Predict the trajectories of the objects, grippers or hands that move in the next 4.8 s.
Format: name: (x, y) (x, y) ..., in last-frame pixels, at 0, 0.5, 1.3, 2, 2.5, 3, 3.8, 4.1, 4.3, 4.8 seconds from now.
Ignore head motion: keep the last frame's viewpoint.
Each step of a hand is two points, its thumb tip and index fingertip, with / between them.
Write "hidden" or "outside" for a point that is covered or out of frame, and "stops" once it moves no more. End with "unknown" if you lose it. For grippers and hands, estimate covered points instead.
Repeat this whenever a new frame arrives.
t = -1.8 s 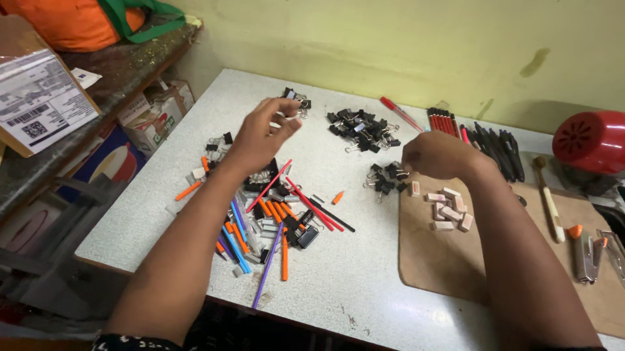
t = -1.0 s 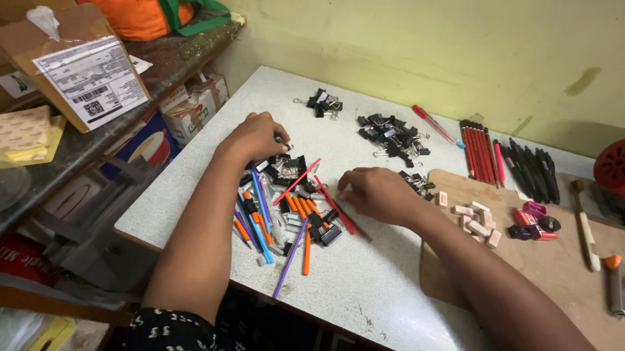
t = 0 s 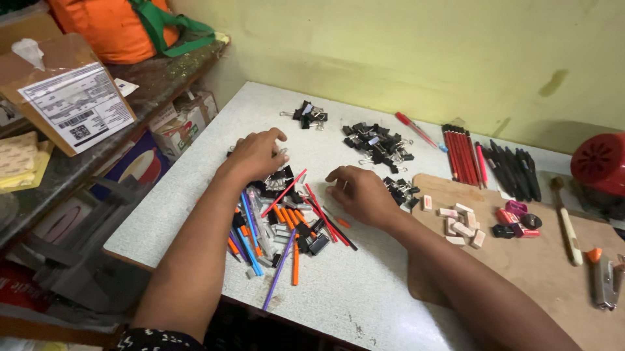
black binder clip: (280, 154) (330, 167) (334, 169) (341, 174) (338, 165) (336, 163) (414, 145) (412, 146) (399, 169) (400, 171)
left hand: (287, 159)/(284, 141) (327, 168)/(330, 164) (333, 167)/(331, 165) (335, 172)/(335, 173) (333, 163)/(335, 160) (336, 165)/(331, 158) (295, 159)/(299, 150) (288, 155)/(296, 151) (289, 156)/(296, 152) (292, 160)/(296, 152)
right hand: (329, 189)/(330, 180) (339, 169)/(340, 166) (342, 172)/(340, 165) (346, 173)/(353, 162) (343, 172)/(350, 162) (339, 165)/(340, 166) (411, 148)/(413, 143) (409, 152)/(408, 144) (416, 160)/(400, 159) (417, 166)/(407, 167)

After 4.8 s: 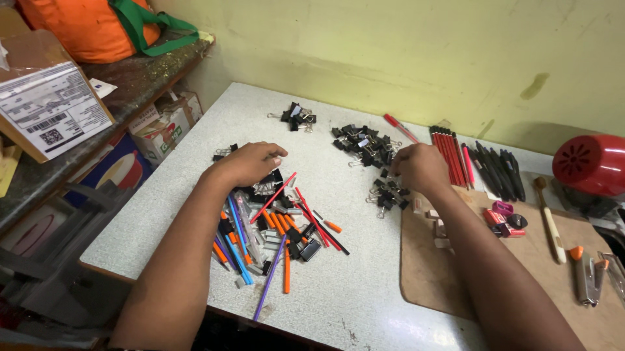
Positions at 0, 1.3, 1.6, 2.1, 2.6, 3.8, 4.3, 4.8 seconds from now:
black binder clip: hidden hidden hidden hidden hidden (306, 162) (320, 168) (319, 173)
bunch of small black binder clips: (390, 195) (387, 195) (387, 200) (383, 208) (379, 224) stops
left hand: (279, 162)/(283, 155) (281, 164)/(281, 154) (281, 166)/(282, 154) (278, 164)/(280, 155) (260, 159)/(256, 146) (307, 171)/(304, 162) (319, 176)/(314, 166) (315, 179)/(314, 172)
right hand: (403, 167)/(394, 169) (390, 223)/(368, 177) (401, 231)/(361, 180) (391, 233)/(364, 202) (343, 198)/(348, 184) (328, 178)/(323, 164) (333, 176)/(330, 171) (327, 178)/(326, 171)

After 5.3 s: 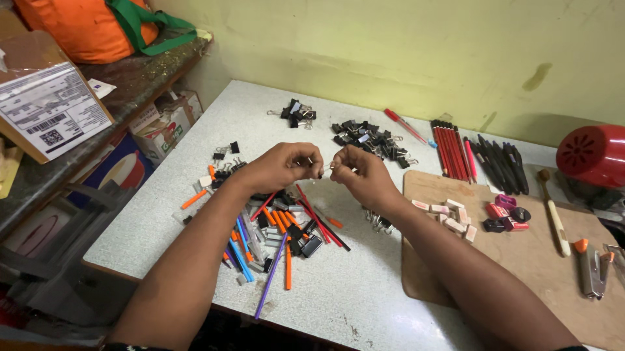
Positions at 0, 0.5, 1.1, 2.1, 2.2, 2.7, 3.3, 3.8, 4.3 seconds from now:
black binder clip: (327, 169) (320, 167) (390, 139) hidden hidden hidden hidden hidden hidden
black binder clip: hidden hidden hidden (269, 167) (271, 169) (273, 153) (316, 168) (330, 163) (326, 158)
left hand: (315, 175)/(315, 173) (315, 170)/(314, 156) (314, 153)/(314, 134) (274, 184)/(282, 165) (273, 186)/(282, 172) (282, 161)/(283, 151) (321, 163)/(313, 163) (328, 165)/(328, 162) (323, 156)/(324, 153)
right hand: (335, 168)/(335, 167) (325, 175)/(329, 171) (386, 136)/(386, 134) (331, 176)/(326, 174) (328, 181)/(324, 177) (328, 181)/(325, 178) (321, 185)/(330, 167) (337, 160)/(342, 158) (331, 170)/(335, 158)

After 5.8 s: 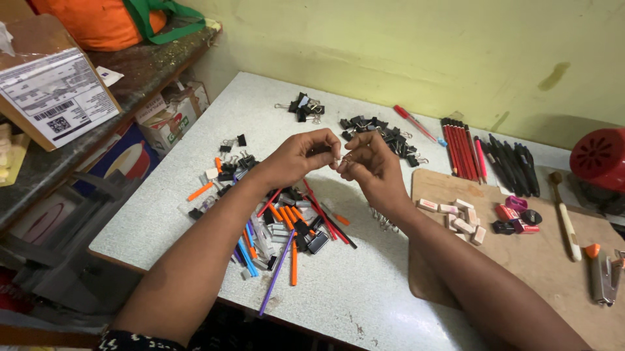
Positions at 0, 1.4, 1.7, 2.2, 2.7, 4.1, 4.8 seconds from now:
black binder clip: (340, 162) (390, 134) hidden hidden hidden hidden hidden
black binder clip: hidden hidden (274, 172) (285, 180) (300, 179) (327, 159) (334, 167)
left hand: (339, 157)/(338, 156) (254, 179)/(272, 161) (269, 184)/(274, 166) (274, 184)/(275, 173) (293, 190)/(298, 174) (325, 156)/(326, 154) (330, 165)/(330, 160)
right hand: (347, 166)/(350, 146) (402, 134)/(396, 128) (383, 140)/(378, 131) (345, 161)/(340, 156) (333, 176)/(328, 169) (336, 170)/(331, 156) (342, 172)/(339, 164)

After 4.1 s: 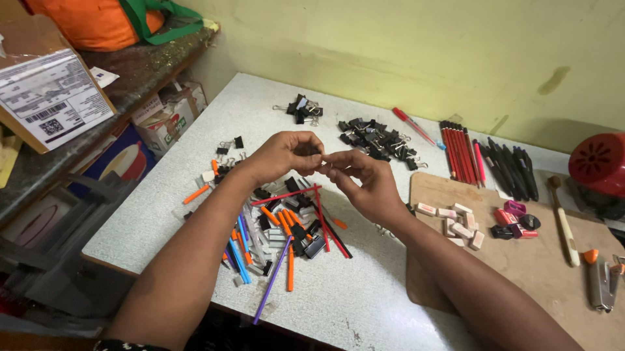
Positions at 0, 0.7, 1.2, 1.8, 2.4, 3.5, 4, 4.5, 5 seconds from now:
black binder clip: (323, 163) (330, 172) (335, 173) (337, 173) (331, 162) (399, 149) hidden hidden hidden
black binder clip: hidden hidden hidden hidden hidden hidden hidden (269, 150) (317, 169)
left hand: (321, 160)/(322, 158) (326, 169)/(326, 164) (332, 170)/(335, 159) (336, 173)/(333, 177) (326, 165)/(325, 158) (308, 155)/(310, 140) (251, 171)/(256, 157) (275, 165)/(276, 154) (314, 170)/(323, 161)
right hand: (332, 175)/(327, 161) (338, 177)/(335, 169) (338, 173)/(344, 165) (342, 174)/(352, 160) (329, 174)/(335, 159) (406, 154)/(393, 142) (333, 189)/(319, 187) (310, 205)/(302, 201) (321, 185)/(321, 171)

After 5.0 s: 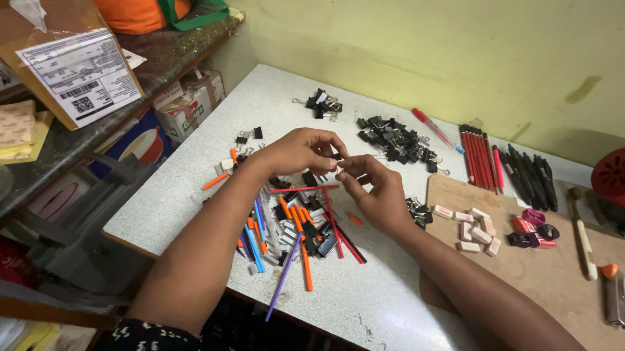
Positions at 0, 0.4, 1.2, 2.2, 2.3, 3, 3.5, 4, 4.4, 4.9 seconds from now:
black binder clip: (338, 164) (341, 168) (343, 172) (340, 173) (343, 171) (361, 172) (418, 196) hidden hidden hidden
black binder clip: hidden hidden hidden hidden hidden hidden hidden (283, 154) (328, 166) (347, 174)
left hand: (335, 164)/(344, 156) (338, 171)/(341, 165) (340, 172)/(342, 167) (339, 185)/(341, 176) (342, 184)/(344, 174) (358, 179)/(358, 174) (286, 142)/(288, 134) (275, 159)/(280, 151) (328, 168)/(336, 162) (346, 181)/(350, 173)
right hand: (342, 179)/(343, 165) (348, 179)/(348, 170) (350, 179)/(348, 170) (348, 182)/(352, 179) (349, 177)/(353, 171) (372, 178)/(368, 171) (422, 189)/(413, 196) (385, 180)/(368, 183) (421, 172)/(398, 168) (387, 180)/(380, 172)

